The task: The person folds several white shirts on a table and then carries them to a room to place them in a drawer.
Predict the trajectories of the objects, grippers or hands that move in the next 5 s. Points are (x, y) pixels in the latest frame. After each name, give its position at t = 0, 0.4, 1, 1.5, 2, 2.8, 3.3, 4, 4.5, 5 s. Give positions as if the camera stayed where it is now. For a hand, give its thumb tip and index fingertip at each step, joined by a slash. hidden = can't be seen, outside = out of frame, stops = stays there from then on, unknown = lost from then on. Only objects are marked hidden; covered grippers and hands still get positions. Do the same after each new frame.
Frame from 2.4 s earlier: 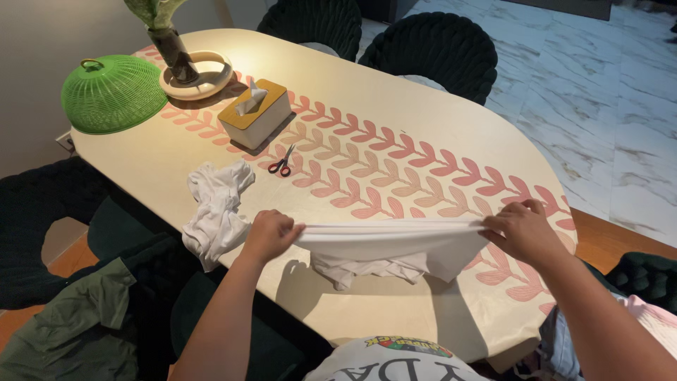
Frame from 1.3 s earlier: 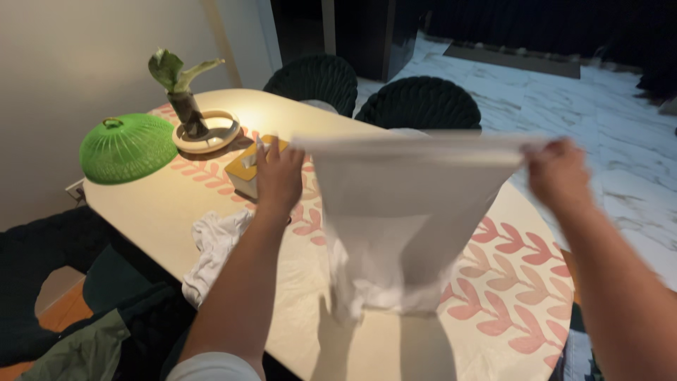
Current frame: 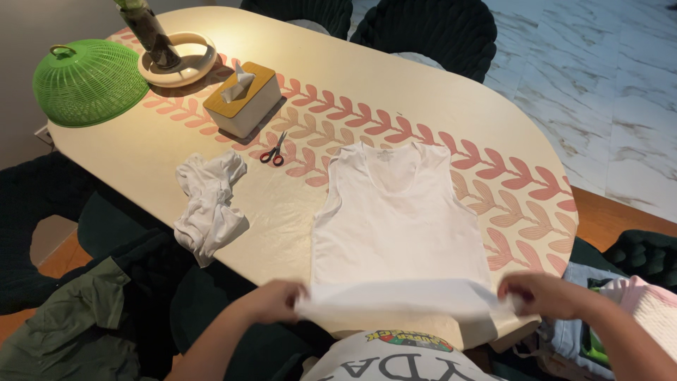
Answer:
white sleeveless shirt: (398, 235) (392, 218) (396, 221) (404, 268) (445, 128) (431, 202) (414, 196) (413, 205) (420, 252) (404, 227)
left hand: (295, 320)/(302, 303) (309, 225)/(318, 230) (317, 277)/(311, 271) (316, 259)/(320, 255) (311, 199)/(308, 200) (297, 167)/(301, 164) (280, 152)/(279, 139) (277, 191)/(271, 188) (293, 179)/(293, 174) (325, 168)/(315, 159)
right hand: (520, 314)/(504, 300) (489, 223)/(488, 206) (479, 274)/(486, 267) (496, 245)/(494, 224) (535, 186)/(539, 186) (562, 169)/(582, 140) (579, 142)/(584, 127) (566, 190)/(559, 175) (549, 178)/(546, 162) (482, 179)/(480, 168)

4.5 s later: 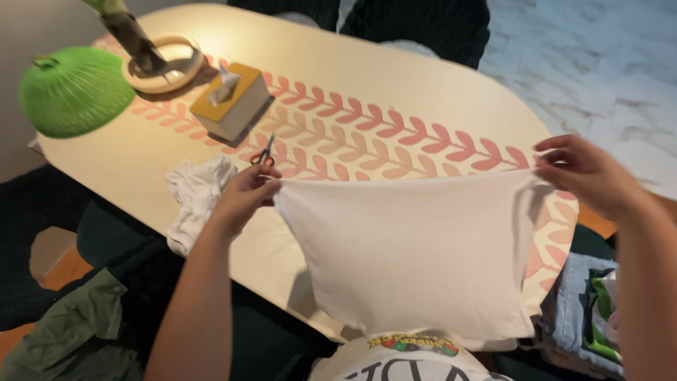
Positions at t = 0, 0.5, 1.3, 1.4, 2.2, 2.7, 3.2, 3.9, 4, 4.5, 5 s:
white sleeveless shirt: (410, 254) (398, 225) (397, 205) (398, 206) (393, 206) (387, 204) (393, 210) (399, 219) stops
left hand: (276, 184)/(277, 178) (315, 167)/(305, 159) (351, 255)/(340, 254) (347, 259)/(338, 255) (334, 256)/(327, 255) (331, 253)/(326, 247) (340, 254)/(346, 258) (345, 252)/(348, 244) (344, 251)/(345, 249) (345, 257)/(341, 255) (340, 254)/(330, 256)
right hand: (543, 172)/(540, 155) (477, 172)/(475, 160) (344, 206)/(339, 201) (344, 206)/(339, 200) (326, 192)/(324, 184) (341, 242)/(334, 239) (343, 236)/(341, 236) (363, 260)/(369, 267) (369, 256)/(373, 262) (375, 251)/(375, 253) (375, 251)/(381, 256)

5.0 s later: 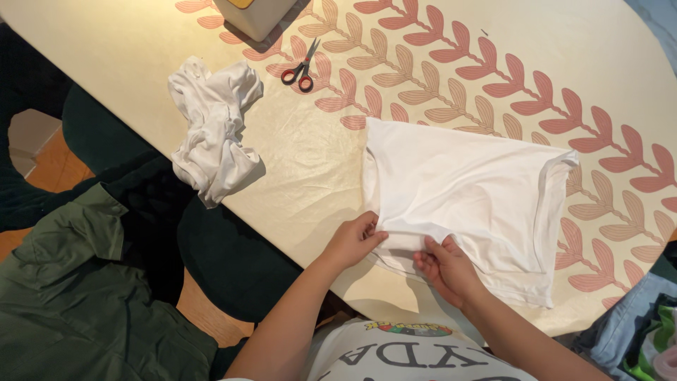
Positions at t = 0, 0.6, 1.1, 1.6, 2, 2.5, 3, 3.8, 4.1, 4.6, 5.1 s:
white sleeveless shirt: (468, 207) (471, 192) (462, 198) (458, 215) (458, 218) (465, 207) (457, 212) (459, 215) (456, 215) (447, 219) (449, 219)
left hand: (388, 235)/(374, 233) (353, 241)/(345, 241) (335, 270)/(325, 255) (374, 264)/(365, 260) (353, 267)/(357, 258) (368, 258)/(365, 255) (437, 227)/(450, 218) (463, 213)/(473, 186) (363, 146)/(348, 136) (353, 141)/(347, 145) (360, 136)/(356, 144)
right hand: (430, 237)/(433, 243) (373, 137)/(374, 116) (376, 137)/(374, 129) (411, 287)/(407, 270) (414, 284)/(414, 275) (366, 165)/(356, 145) (519, 270)/(525, 263) (545, 287)/(549, 270) (565, 192)/(573, 189) (555, 162)/(557, 172) (569, 163)/(566, 169)

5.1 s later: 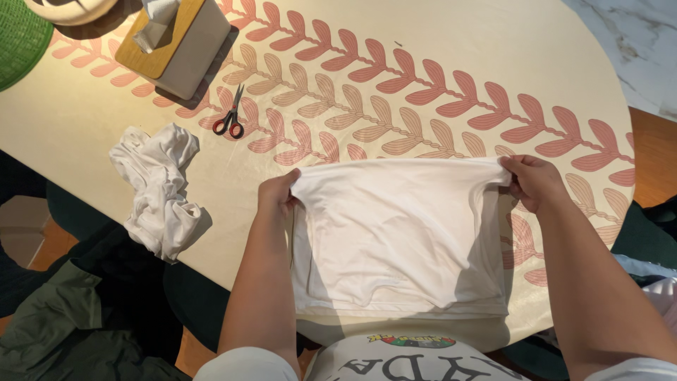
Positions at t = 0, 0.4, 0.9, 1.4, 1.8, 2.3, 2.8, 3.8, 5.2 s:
white sleeveless shirt: (398, 235) (400, 245) (400, 211) (421, 218) (420, 245) (425, 283) (399, 312) (390, 334) outside
left hand: (298, 169)/(297, 177) (288, 188)/(293, 194) (234, 162)/(214, 145) (190, 172)/(190, 154) (210, 204)/(202, 198) (175, 280)/(172, 269) (367, 286)/(353, 263) (367, 375)/(373, 365) outside/(253, 369)
right hand: (505, 159)/(505, 165) (519, 171)/(526, 180) (611, 156)/(605, 160) outside outside outside (430, 289)/(450, 278) (408, 277)/(386, 262) outside

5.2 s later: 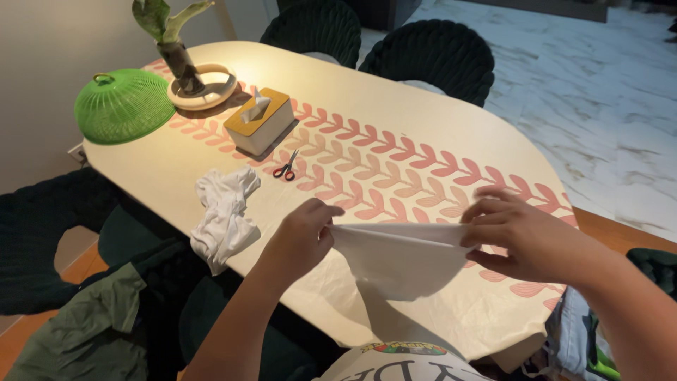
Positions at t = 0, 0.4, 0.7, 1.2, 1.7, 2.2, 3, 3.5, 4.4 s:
white sleeveless shirt: (400, 256) (414, 254) (425, 195) (403, 257) (383, 275) (379, 274) (377, 268) stops
left hand: (326, 230)/(340, 214) (363, 195)/(363, 194) (378, 175)/(380, 173) (338, 300)/(341, 293) (331, 279)/(326, 266) (315, 289)/(314, 271) (392, 321)/(380, 286) (393, 324)/(381, 288) unknown
right hand: (472, 259)/(469, 249) (484, 208)/(477, 186) (512, 197)/(508, 181) (409, 339)/(401, 334) (402, 227)/(391, 219) (401, 227)/(397, 221) (440, 260)/(442, 253) (436, 263)/(441, 251) (404, 297)/(396, 285)

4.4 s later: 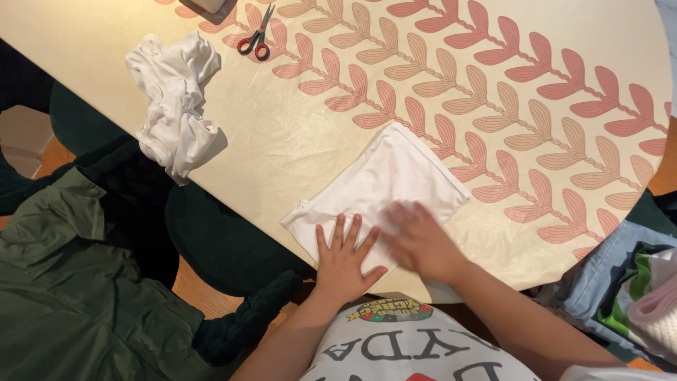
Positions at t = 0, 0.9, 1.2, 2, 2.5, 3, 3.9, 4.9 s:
white sleeveless shirt: (377, 197) (384, 208) (392, 195) (405, 219) (412, 212) (409, 210) (407, 207) (230, 114)
right hand: (403, 237)/(396, 221) (401, 226)/(410, 235) (456, 212)/(464, 197) (444, 246)/(463, 231) (460, 209)/(465, 205) (460, 203)/(482, 185) (436, 226)/(478, 199) (280, 139)/(276, 104)

